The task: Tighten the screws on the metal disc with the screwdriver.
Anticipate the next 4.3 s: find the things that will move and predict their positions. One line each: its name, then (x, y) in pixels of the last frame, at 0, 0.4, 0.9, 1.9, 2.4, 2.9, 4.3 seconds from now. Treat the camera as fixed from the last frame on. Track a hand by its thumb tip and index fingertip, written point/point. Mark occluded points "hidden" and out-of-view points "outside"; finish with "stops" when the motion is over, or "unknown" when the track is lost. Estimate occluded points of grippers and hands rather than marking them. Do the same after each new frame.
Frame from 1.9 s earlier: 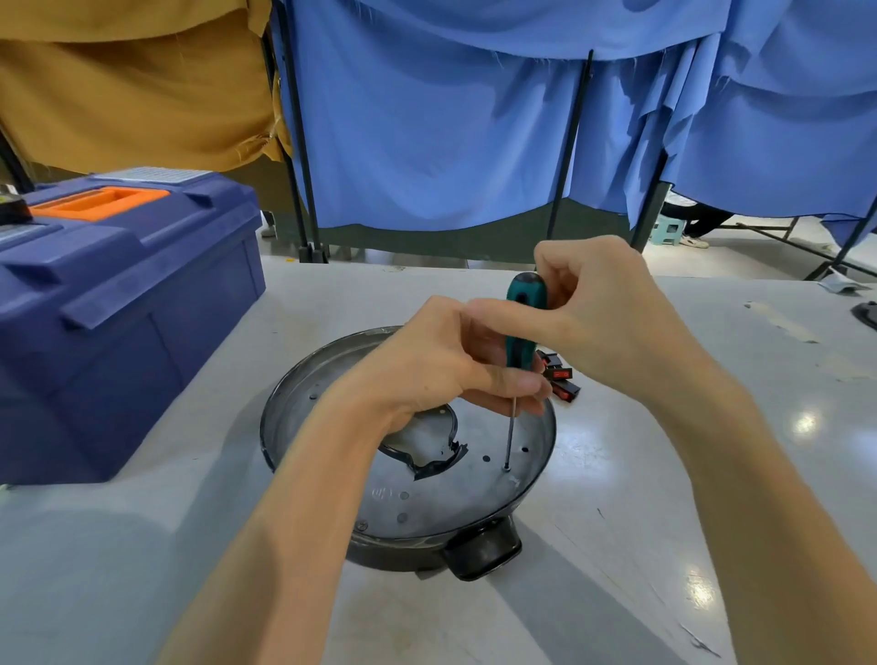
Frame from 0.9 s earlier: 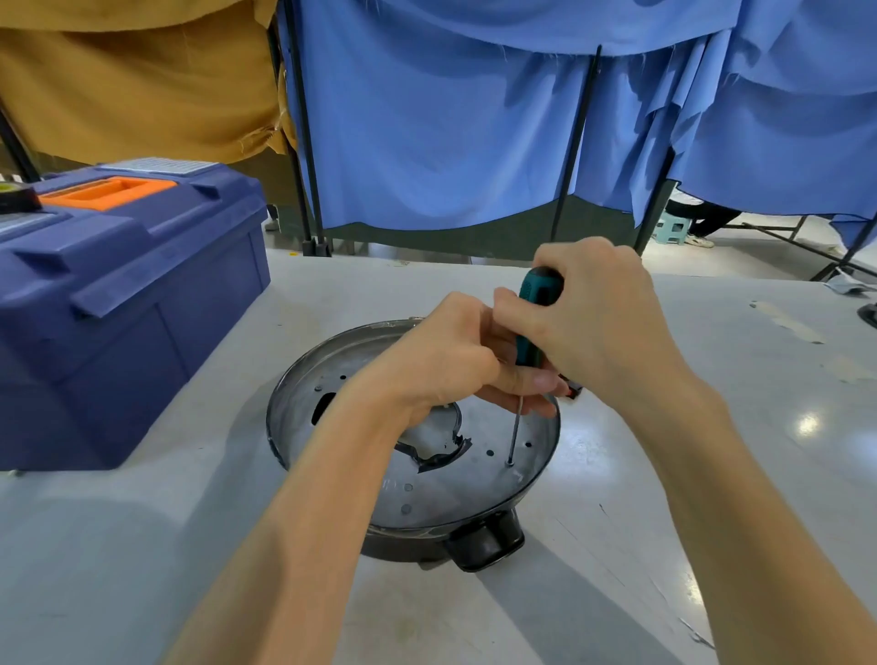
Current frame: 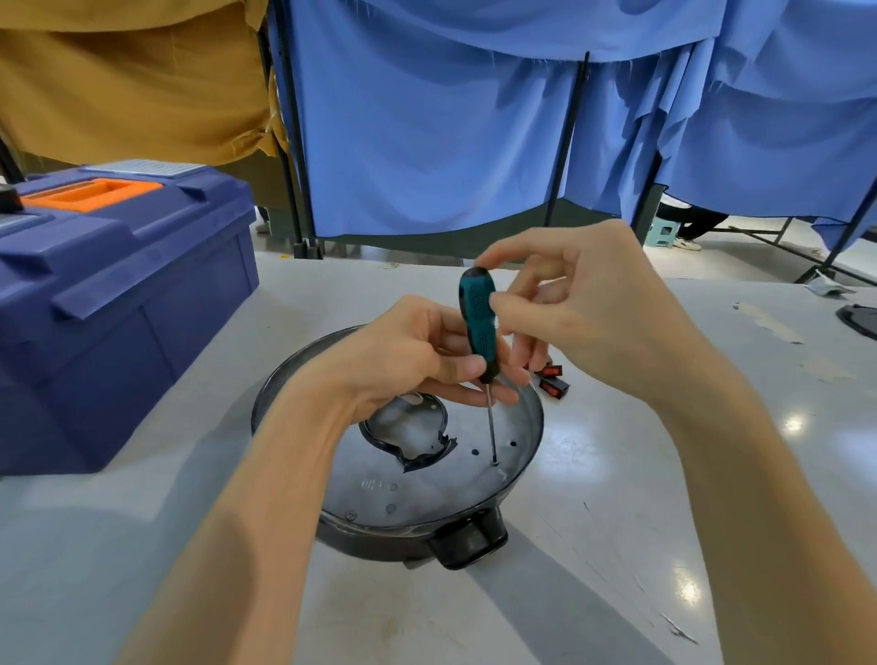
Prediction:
teal-handled screwdriver: (485, 357) (491, 357) (504, 362) (510, 368) (504, 360) (512, 363) (519, 359)
left hand: (475, 371)/(506, 364) (509, 383)/(518, 361) (496, 387)/(535, 376) (507, 396)/(541, 369) (518, 388)/(527, 372) (520, 399)/(528, 367) (530, 381)/(515, 368)
right hand: (498, 299)/(478, 269) (470, 298)/(481, 281) (477, 308)/(492, 299) (468, 292)/(487, 300) (471, 292)/(501, 300) (452, 297)/(509, 322) (475, 283)/(539, 310)

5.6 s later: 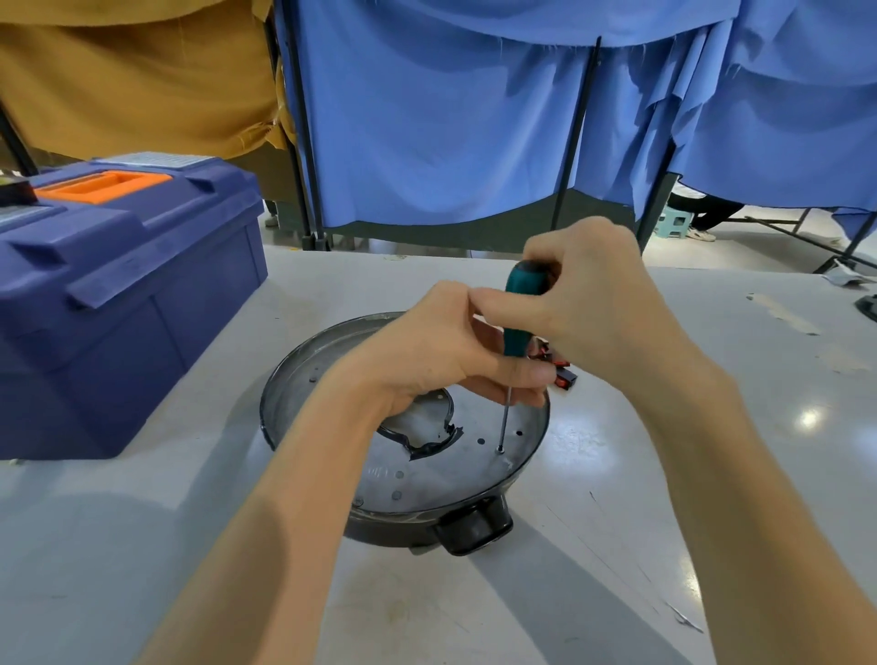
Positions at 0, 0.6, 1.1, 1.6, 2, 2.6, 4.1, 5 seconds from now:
teal-handled screwdriver: (515, 348) (535, 349) (512, 348) (515, 347) (529, 340) (672, 326) (597, 384) (593, 389)
round black appliance base with metal disc: (406, 426) (406, 426) (406, 426) (406, 426) (406, 426) (406, 426) (413, 392) (410, 390)
left hand: (539, 379)/(548, 352) (523, 365)/(530, 358) (511, 359)/(534, 354) (525, 368)/(533, 349) (504, 361)/(517, 329) (481, 438)/(485, 420) (546, 319)/(483, 382) (502, 464)/(507, 378)
right hand: (471, 291)/(533, 308) (484, 258)/(546, 281) (474, 285)/(499, 277) (481, 285)/(523, 279) (497, 252)/(553, 280) (617, 241)/(634, 248) (537, 347)/(549, 348) (532, 348)/(543, 354)

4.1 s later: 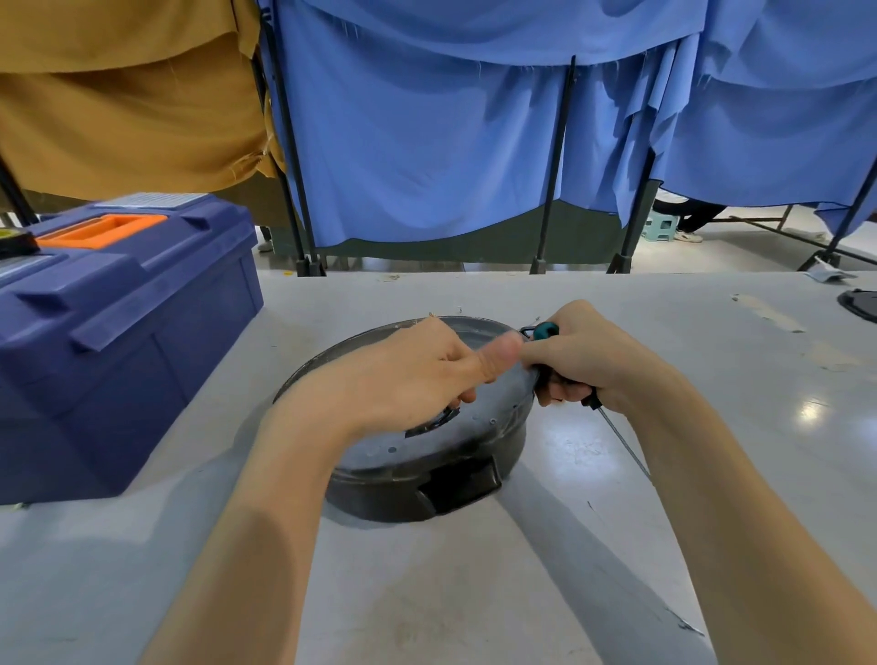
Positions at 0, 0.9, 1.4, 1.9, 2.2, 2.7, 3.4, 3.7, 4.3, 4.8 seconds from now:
teal-handled screwdriver: (586, 395) (583, 400) (566, 407) (584, 405) (577, 443) (565, 412) (581, 369) (582, 359) (539, 355) (548, 354)
round black appliance base with metal disc: (407, 415) (405, 413) (385, 412) (359, 402) (355, 402) (350, 392) (380, 358) (385, 347) (410, 346) (402, 343)
small metal nut: hidden hidden (506, 473) (506, 473) hidden hidden hidden hidden hidden (496, 271)
left hand: (526, 341)/(475, 401) (497, 480)/(498, 395) (503, 446)/(495, 418) (469, 421)/(443, 410) (466, 416)/(446, 406) (455, 398)/(441, 383) (493, 353)/(466, 297) (470, 306)/(446, 259) (462, 289)/(437, 244) (451, 279)/(421, 242)
right hand: (527, 362)/(538, 363) (522, 364)/(533, 369) (505, 369)/(513, 369) (490, 360)/(514, 385) (506, 494)/(512, 462) (484, 394)/(493, 393) (526, 299)/(541, 306) (536, 274)/(561, 280) (504, 272)/(497, 285) (506, 282)/(495, 278)

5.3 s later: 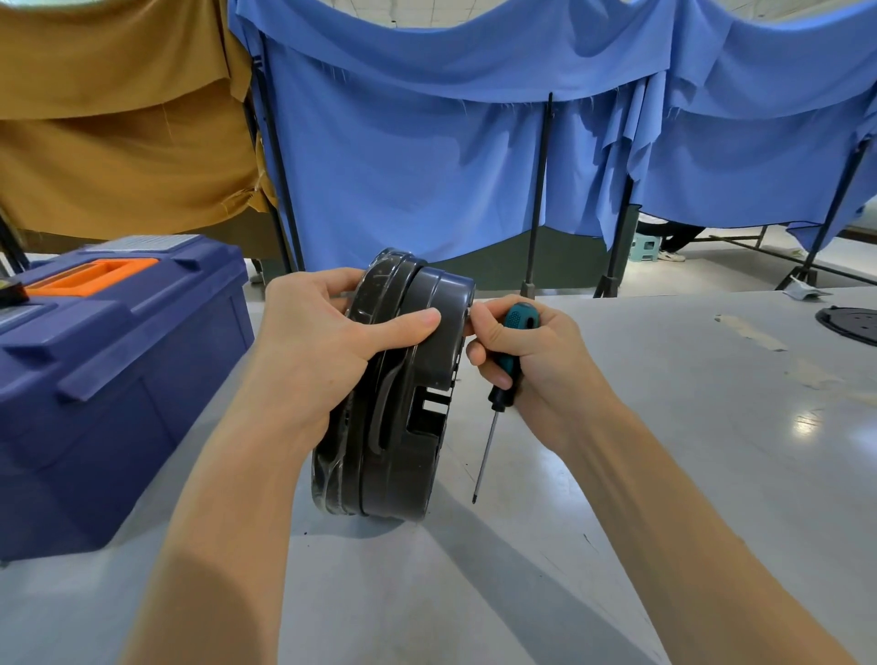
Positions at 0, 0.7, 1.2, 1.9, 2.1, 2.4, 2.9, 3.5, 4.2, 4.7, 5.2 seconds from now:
teal-handled screwdriver: (502, 392) (516, 404) (543, 407) (602, 410) (603, 414) (599, 416) (586, 422) (582, 424) stops
round black appliance base with metal disc: (391, 385) (391, 385) (450, 380) (464, 390) (463, 393) (460, 393) (446, 396) (436, 402) stops
long silver screw: hidden hidden hidden hidden hidden (525, 358) hidden hidden (517, 363) (504, 341) (482, 326)
left hand: (440, 319)/(410, 285) (440, 316)/(422, 286) (503, 313)/(476, 322) (632, 398)/(551, 301) (586, 352)/(560, 315) (529, 369)/(535, 337) (524, 356)/(523, 363) (526, 366)/(520, 361) (516, 370)/(509, 363) (493, 348)/(507, 340) (466, 329)/(478, 320)
right hand: (466, 315)/(471, 322) (467, 320)/(466, 315) (491, 313)/(495, 320) (565, 316)/(579, 341) (563, 327)/(562, 342) (564, 338)/(563, 342) (549, 340)/(556, 352) (542, 345)/(546, 356) (536, 346)/(535, 351) (535, 349)/(535, 354) (536, 354)/(543, 356)

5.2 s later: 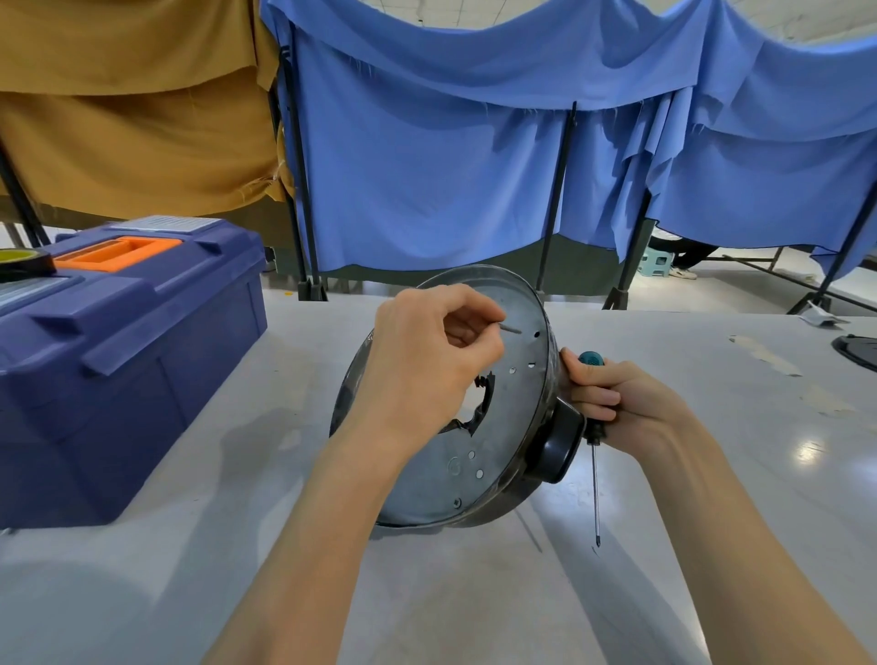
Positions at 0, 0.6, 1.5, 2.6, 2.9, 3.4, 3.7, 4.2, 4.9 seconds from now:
teal-handled screwdriver: (595, 435) (597, 439) (593, 435) (590, 432) (589, 429) (577, 453) (584, 489) (588, 535) (581, 570)
round black appliance base with metal disc: (455, 402) (460, 405) (450, 407) (447, 404) (446, 397) (416, 401) (410, 415) (402, 436) (405, 459)
long silver screw: (508, 329) (528, 343) (533, 342) (538, 341) hidden hidden hidden hidden hidden
left hand: (492, 330)/(505, 323) (508, 353)/(518, 346) (514, 338)/(530, 328) (538, 340)/(534, 340) (530, 312)/(509, 385) (551, 409)/(524, 392) (566, 447)/(533, 409) (511, 468)/(525, 399) (489, 530)/(529, 460)
right hand: (556, 360)/(563, 364) (564, 372)/(581, 370) (559, 373)/(576, 376) (553, 367)/(564, 373) (553, 362)/(568, 371) (531, 387)/(537, 379) (530, 424)/(530, 421) (533, 480)/(513, 472) (523, 506)/(526, 505)

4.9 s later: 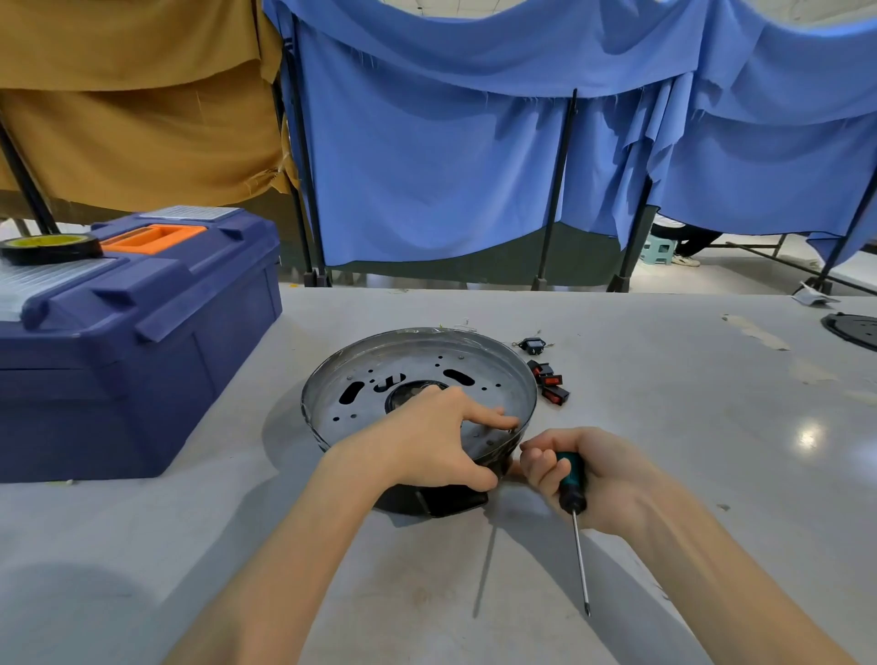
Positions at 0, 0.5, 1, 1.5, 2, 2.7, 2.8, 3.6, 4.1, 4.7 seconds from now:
teal-handled screwdriver: (573, 506) (581, 490) (594, 454) (585, 371) (559, 369) (549, 372) (554, 368) (525, 359) stops
left hand: (493, 474)/(528, 416) (490, 479)/(529, 424) (529, 492)/(525, 409) (490, 466)/(500, 409) (495, 471)/(498, 413) (497, 469)/(500, 411) (497, 470)/(499, 412) (503, 454)/(519, 400) (554, 378)/(548, 369) (562, 364)/(547, 351)
right hand: (522, 455)/(525, 453) (535, 433)/(530, 433) (562, 395)/(548, 391) (628, 291)/(620, 321) (578, 280)/(582, 317) (564, 280)/(567, 319) (570, 278)/(573, 316) (520, 291)/(504, 310) (489, 287)/(554, 321) (488, 303)/(524, 321)

